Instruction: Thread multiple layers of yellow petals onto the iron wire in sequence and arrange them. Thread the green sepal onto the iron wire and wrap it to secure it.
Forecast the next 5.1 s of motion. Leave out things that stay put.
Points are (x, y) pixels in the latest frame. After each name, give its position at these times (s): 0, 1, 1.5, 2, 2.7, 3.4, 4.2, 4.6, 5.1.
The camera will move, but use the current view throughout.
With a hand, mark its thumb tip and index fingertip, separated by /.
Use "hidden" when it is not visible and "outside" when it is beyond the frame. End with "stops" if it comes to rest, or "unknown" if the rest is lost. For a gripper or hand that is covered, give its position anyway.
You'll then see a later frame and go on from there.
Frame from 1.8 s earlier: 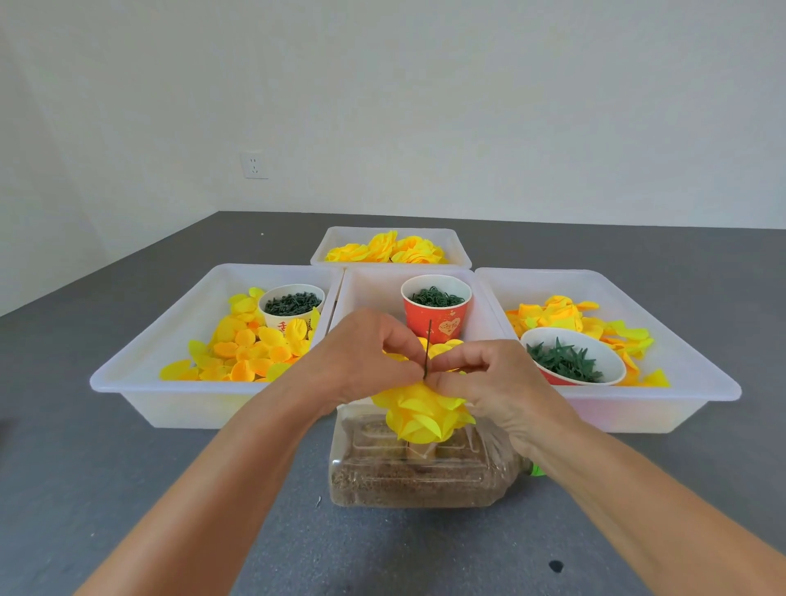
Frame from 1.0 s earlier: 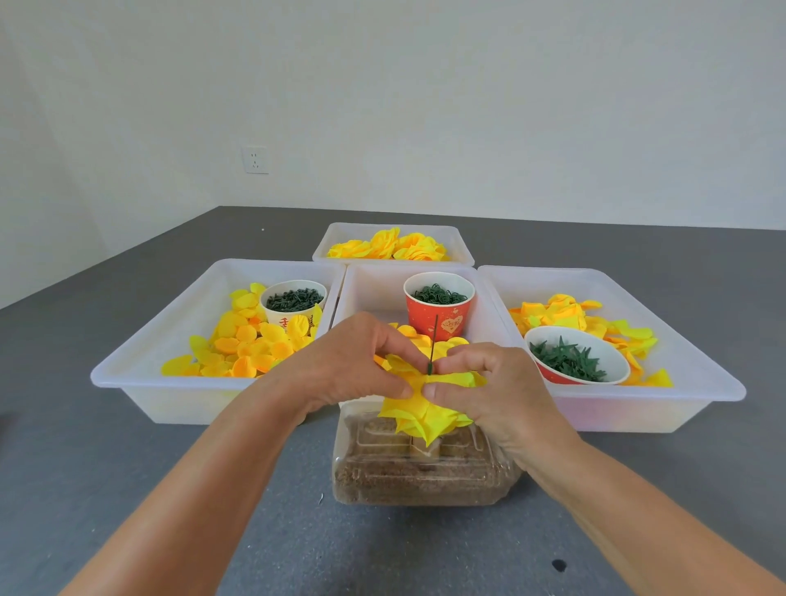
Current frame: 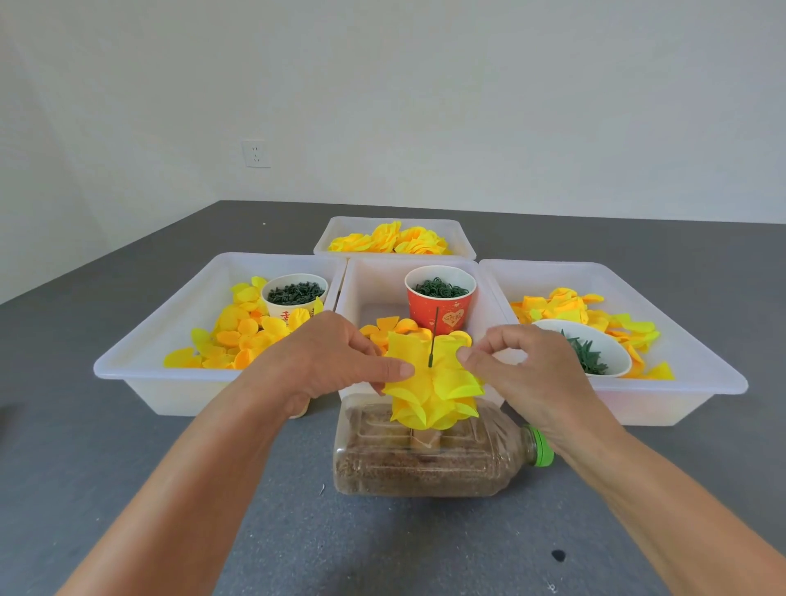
left hand: (417, 369)/(393, 387) (383, 367)/(374, 375) (404, 364)/(405, 346) (434, 371)/(438, 352) (432, 366)/(433, 366) (442, 382)/(440, 367) stops
right hand: (452, 350)/(465, 364) (418, 360)/(426, 365) (417, 370)/(426, 362) (428, 372)/(427, 355) (428, 374)/(424, 364) (474, 345)/(472, 334) (576, 357)/(563, 354) (588, 336)/(576, 340) (594, 337)/(574, 327)

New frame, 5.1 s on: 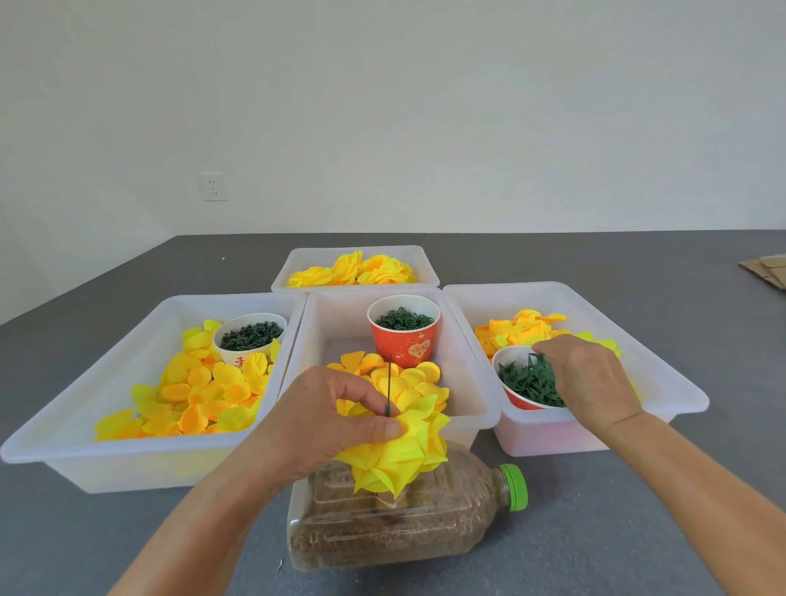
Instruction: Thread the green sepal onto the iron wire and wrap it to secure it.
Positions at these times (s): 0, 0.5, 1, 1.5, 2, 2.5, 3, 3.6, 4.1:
green star-shaped sepal: (536, 358) (543, 356) (549, 347) (446, 336) (399, 328) (387, 338) (390, 356) (389, 364) (388, 385)
left hand: (404, 431)/(399, 423) (405, 431)/(402, 422) (405, 429)/(403, 419) (402, 423)/(404, 397) (378, 302)/(384, 356) (380, 341)/(384, 358) (386, 351)/(382, 360) (384, 355)/(391, 361) (377, 375)/(378, 385)
right hand: (559, 362)/(539, 354) (557, 352)/(547, 353) (559, 349)/(559, 354) (445, 342)/(453, 330) (410, 325)/(406, 318) (392, 349)/(392, 317) (390, 354)/(388, 340) (387, 363)/(383, 344) (390, 382)/(381, 372)

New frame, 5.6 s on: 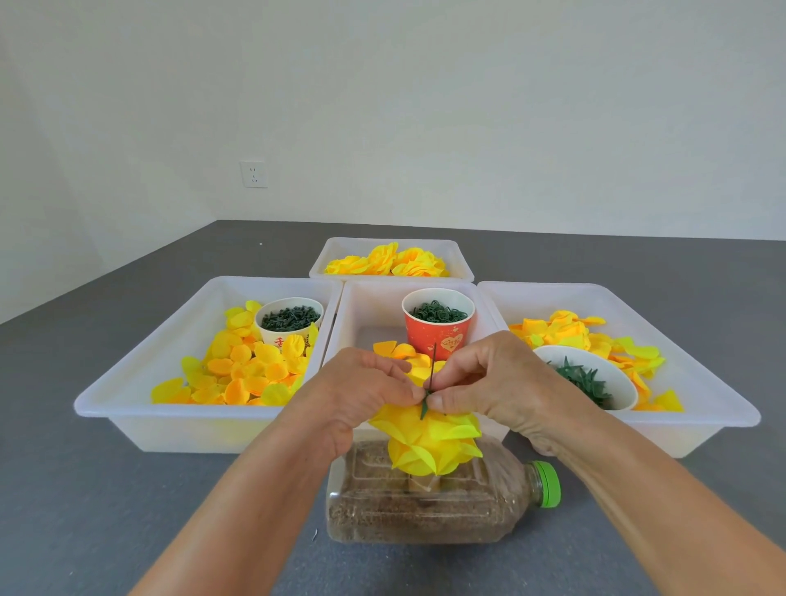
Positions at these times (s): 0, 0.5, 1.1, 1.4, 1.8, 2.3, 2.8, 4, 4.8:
left hand: (425, 399)/(420, 393) (421, 397)/(415, 390) (418, 402)/(416, 395) (418, 399)/(415, 395) (429, 420)/(419, 402) (423, 406)/(420, 404) (418, 409)/(419, 401) (421, 432)/(420, 387) (422, 394)/(428, 384)
right hand: (423, 410)/(422, 395) (432, 399)/(428, 383) (432, 395)/(421, 383) (426, 411)/(425, 388) (426, 412)/(421, 400) (431, 417)/(429, 401) (430, 410)/(424, 391) (425, 419)/(424, 396) (419, 407)/(425, 399)

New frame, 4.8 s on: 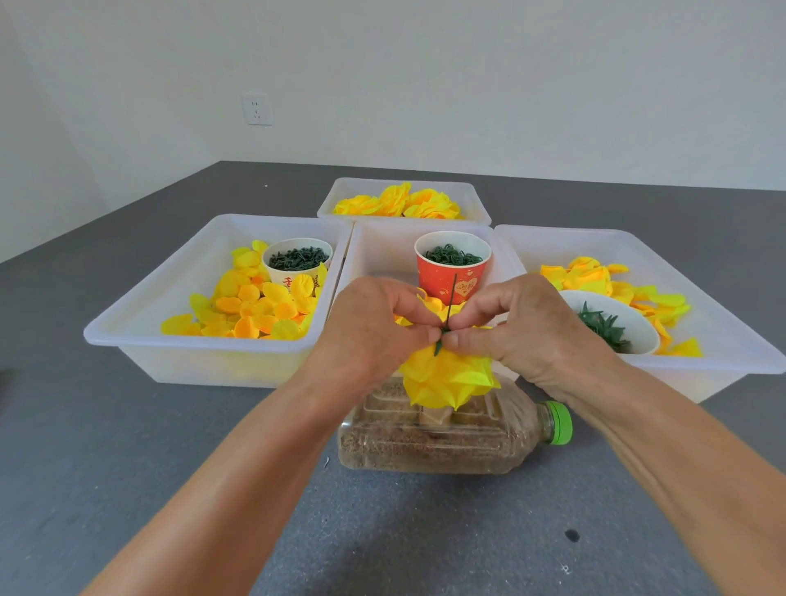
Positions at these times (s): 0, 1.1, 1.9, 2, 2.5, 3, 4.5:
green star-shaped sepal: (441, 335) (444, 334) (441, 337) (440, 340) (442, 337) (447, 345) (444, 353)
left hand: (437, 330)/(444, 320) (452, 344)/(445, 333) (445, 353)/(441, 336) (446, 353)/(442, 334) (465, 345)/(450, 330) (448, 343)/(444, 337) (459, 303)/(456, 311)
right hand: (434, 341)/(442, 333) (430, 344)/(441, 337) (428, 345)/(433, 337) (429, 346)/(426, 335) (430, 341)/(437, 338) (433, 338)/(450, 343) (427, 346)/(437, 347)

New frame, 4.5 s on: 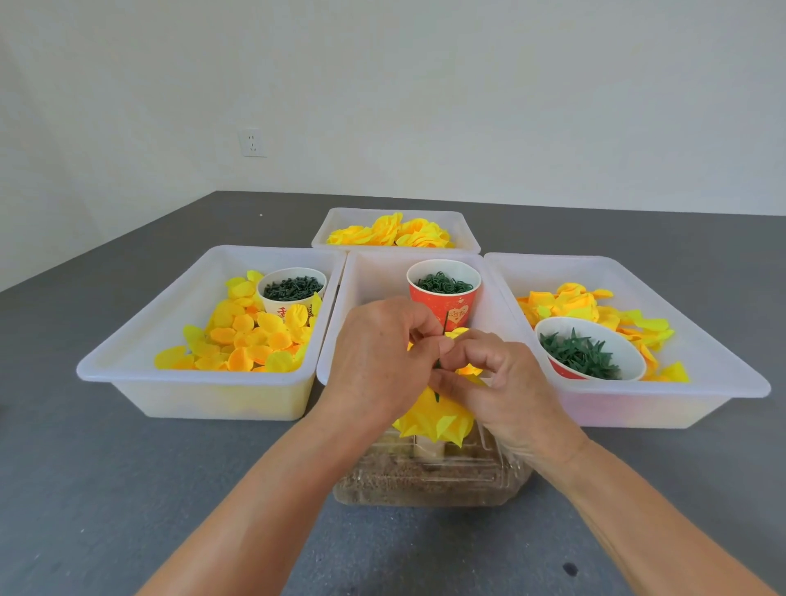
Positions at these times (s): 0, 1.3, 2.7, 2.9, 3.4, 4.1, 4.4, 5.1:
yellow fabric rose: (436, 408) (432, 399) (435, 402) (436, 403) (436, 404) (436, 405) (433, 399) (431, 380)
green star-shaped sepal: (436, 385) (429, 376) (432, 379) (433, 378) (433, 375) (435, 372) (427, 376) (438, 360)
left hand: (450, 335)/(447, 343) (447, 345)/(448, 344) (454, 400)/(435, 360) (451, 399)/(435, 356) (445, 342)/(446, 351) (445, 337)/(446, 346) (439, 329)/(443, 341) (399, 398)/(403, 396)
right hand: (419, 377)/(429, 378) (421, 378)/(420, 372) (431, 381)/(432, 369) (430, 384)/(435, 374) (422, 375)/(438, 385) (425, 370)/(439, 379) (421, 368)/(429, 375) (430, 346)/(437, 356)

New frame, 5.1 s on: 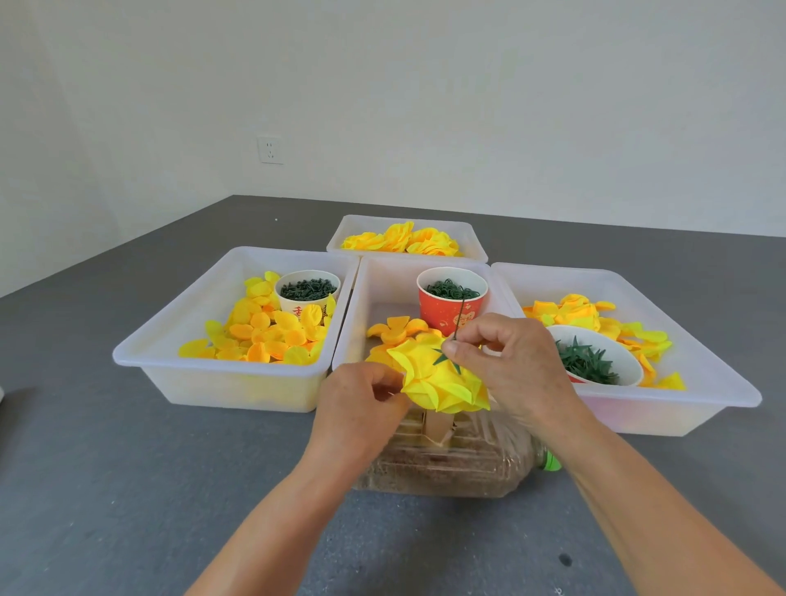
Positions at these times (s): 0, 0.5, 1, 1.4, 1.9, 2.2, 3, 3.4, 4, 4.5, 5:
yellow fabric rose: (441, 375) (443, 359) (450, 341) (463, 321) (492, 286) (524, 275) (479, 247) (463, 233) (438, 217) (440, 234) (437, 238)
green star-shaped sepal: (448, 356) (451, 341) (459, 319) (474, 301) hidden hidden hidden hidden hidden hidden hidden
left hand: (409, 392)/(413, 391) (453, 399)/(453, 381) (451, 420)/(445, 402) (462, 414)/(452, 384) (458, 400)/(457, 383) (462, 396)/(455, 374) (446, 236)/(450, 247) (428, 210)/(433, 223) (408, 203)/(416, 211) (391, 221)/(398, 220) (409, 239)/(412, 246)
right hand: (441, 344)/(447, 352) (442, 327)/(447, 333) (451, 308)/(454, 311) (465, 288)/(467, 292) (502, 269)/(507, 273) (516, 289)/(518, 283) (475, 273)/(474, 275) (461, 264)/(453, 267) (433, 241)/(427, 242) (435, 253)/(432, 244) (435, 251)/(428, 247)

